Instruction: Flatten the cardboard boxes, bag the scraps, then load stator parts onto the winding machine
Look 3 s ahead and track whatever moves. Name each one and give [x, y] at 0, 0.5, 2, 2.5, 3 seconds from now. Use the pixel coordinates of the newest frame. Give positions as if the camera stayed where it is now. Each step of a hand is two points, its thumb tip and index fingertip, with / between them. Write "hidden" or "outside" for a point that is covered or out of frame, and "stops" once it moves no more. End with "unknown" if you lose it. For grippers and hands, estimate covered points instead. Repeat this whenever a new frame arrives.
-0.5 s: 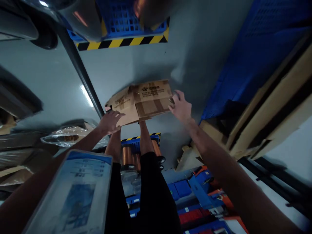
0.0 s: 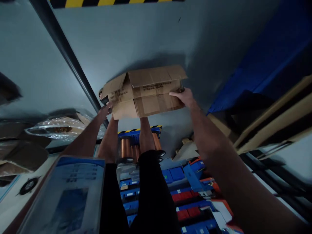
printed brown cardboard box: [144, 94] [136, 100] [140, 135] [123, 120] [141, 87]
scissors: [181, 90] [183, 101] [186, 162] [186, 121] [161, 101]
right hand: [170, 93]/[176, 91] [160, 104]/[176, 107] [181, 152]/[177, 156] [171, 126]/[182, 125] [155, 112]/[160, 109]

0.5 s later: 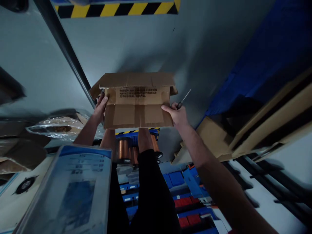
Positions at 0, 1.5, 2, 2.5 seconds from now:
printed brown cardboard box: [138, 101] [141, 134] [125, 119] [143, 89]
scissors: [181, 103] [184, 162] [184, 122] [161, 103]
right hand: [161, 105]/[175, 109] [179, 151]/[175, 156] [171, 126]/[181, 126] [156, 113]/[160, 110]

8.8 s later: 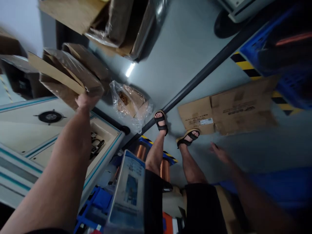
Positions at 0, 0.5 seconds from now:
taped brown cardboard box: [68, 77] [78, 79]
left hand: [99, 97]/[91, 102] [115, 127]/[112, 130]
right hand: [208, 140]/[210, 147] [171, 123]/[171, 128]

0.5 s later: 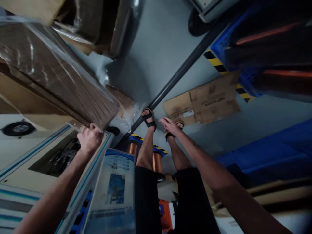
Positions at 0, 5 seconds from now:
taped brown cardboard box: [51, 81] [177, 96]
left hand: [103, 129]/[100, 133] [146, 129]/[145, 120]
right hand: [159, 119]/[159, 123] [178, 154]/[179, 154]

